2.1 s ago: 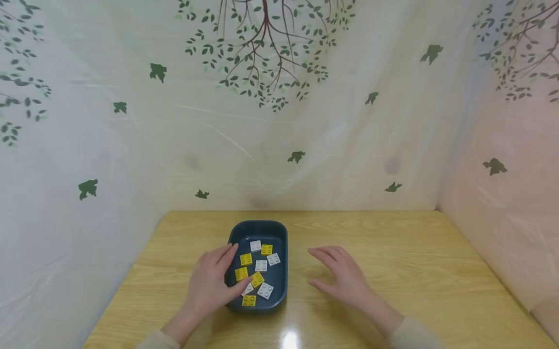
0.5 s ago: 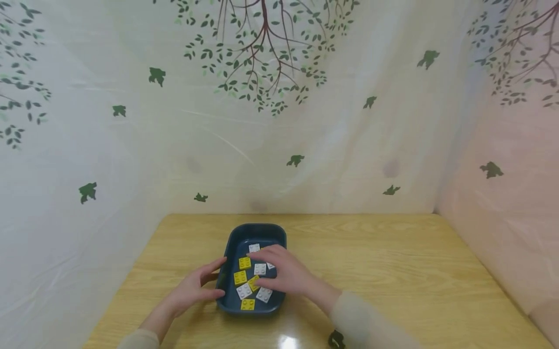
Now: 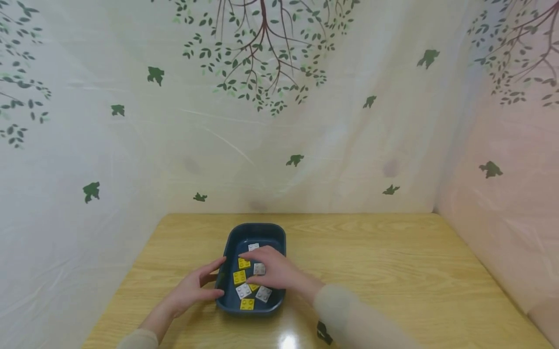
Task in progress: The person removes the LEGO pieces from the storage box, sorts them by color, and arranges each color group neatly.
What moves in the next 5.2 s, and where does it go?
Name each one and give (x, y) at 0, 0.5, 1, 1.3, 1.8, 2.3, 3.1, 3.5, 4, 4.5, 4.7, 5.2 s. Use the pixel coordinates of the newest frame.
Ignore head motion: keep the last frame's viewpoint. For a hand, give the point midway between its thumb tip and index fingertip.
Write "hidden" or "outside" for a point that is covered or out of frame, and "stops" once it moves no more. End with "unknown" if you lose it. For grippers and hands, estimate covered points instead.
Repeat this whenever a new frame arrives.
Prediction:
yellow LEGO brick: (239, 277) (239, 277) (239, 277) (239, 277) (239, 277) (240, 279) (238, 277) (244, 272) (265, 262) (299, 253) (306, 251) (308, 250)
right hand: (244, 268) (238, 268) (237, 274) (236, 275) (238, 276) (237, 279) (236, 275) (243, 270) (265, 262) (299, 252) (307, 250) (309, 249)

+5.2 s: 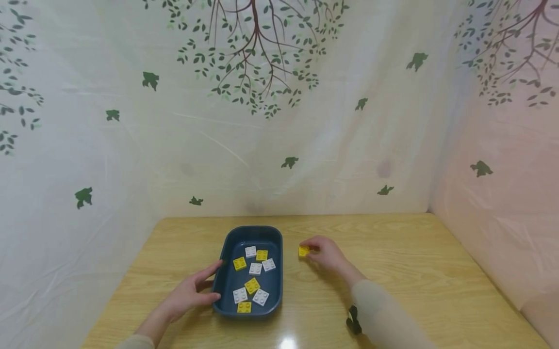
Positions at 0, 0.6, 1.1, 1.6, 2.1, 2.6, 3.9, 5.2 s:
right hand: (305, 250) (304, 252) (303, 252) (305, 250) (304, 247) (303, 246) (253, 262) (237, 257)

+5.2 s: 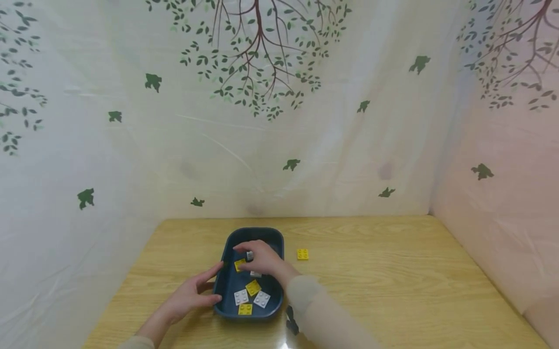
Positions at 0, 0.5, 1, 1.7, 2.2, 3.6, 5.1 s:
yellow LEGO brick: (239, 265) (239, 265) (239, 265) (241, 268) (242, 270) (247, 262) (316, 250)
right hand: (237, 258) (237, 260) (238, 262) (238, 268) (240, 270) (246, 260) (317, 248)

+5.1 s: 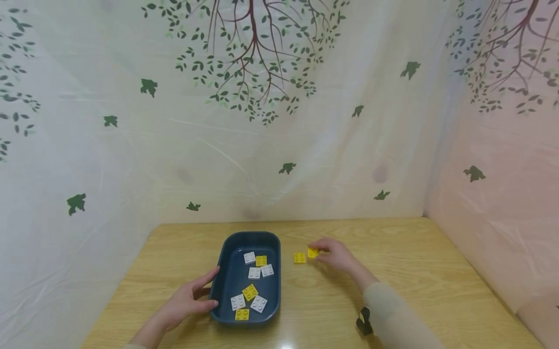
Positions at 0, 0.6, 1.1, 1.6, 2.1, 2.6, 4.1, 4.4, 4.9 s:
right hand: (313, 252) (312, 257) (312, 257) (312, 257) (312, 255) (299, 252) (245, 280) (243, 285) (244, 288)

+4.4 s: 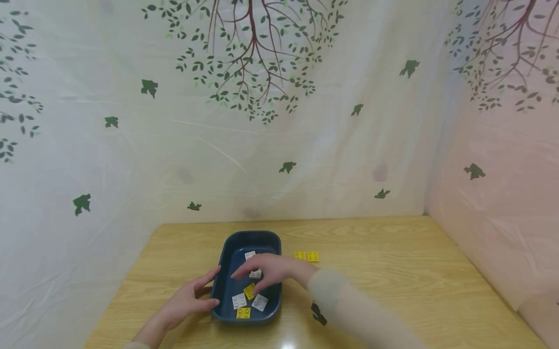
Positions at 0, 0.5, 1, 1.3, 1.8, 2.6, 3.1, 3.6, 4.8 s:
yellow LEGO brick: (250, 292) (250, 292) (250, 292) (251, 292) (246, 289) (243, 284) (246, 276) (268, 260) (317, 255)
right hand: (243, 285) (245, 288) (247, 291) (248, 291) (245, 290) (241, 284) (245, 274) (269, 259) (318, 254)

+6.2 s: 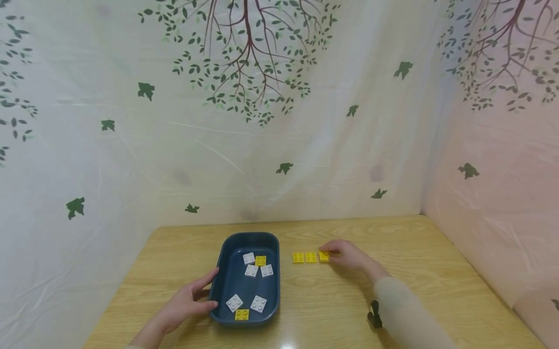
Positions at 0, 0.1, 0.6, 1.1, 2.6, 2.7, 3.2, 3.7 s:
right hand: (326, 254) (325, 255) (325, 256) (325, 256) (280, 268) (274, 271) (251, 293) (242, 303)

